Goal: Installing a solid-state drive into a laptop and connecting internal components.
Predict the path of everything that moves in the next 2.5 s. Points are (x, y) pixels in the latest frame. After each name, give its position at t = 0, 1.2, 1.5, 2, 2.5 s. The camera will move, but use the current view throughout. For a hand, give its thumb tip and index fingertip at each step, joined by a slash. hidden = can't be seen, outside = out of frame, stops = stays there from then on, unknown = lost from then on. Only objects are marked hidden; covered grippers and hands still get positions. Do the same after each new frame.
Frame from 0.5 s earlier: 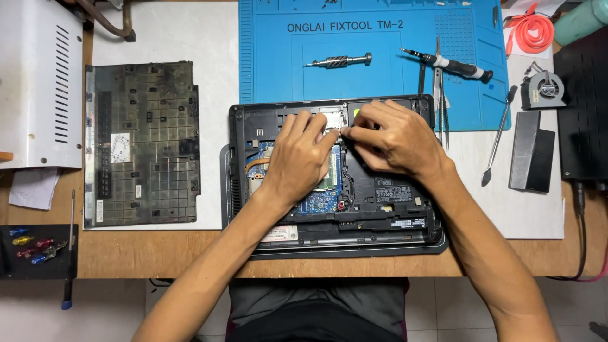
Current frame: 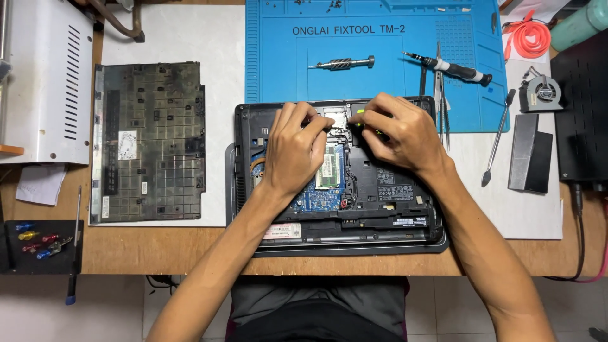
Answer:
left hand: (317, 127)/(331, 128) (297, 116)/(295, 100) stops
right hand: (364, 125)/(359, 126) (365, 115)/(358, 112) (364, 115)/(358, 113) (366, 117)/(361, 116) (365, 118)/(361, 117)

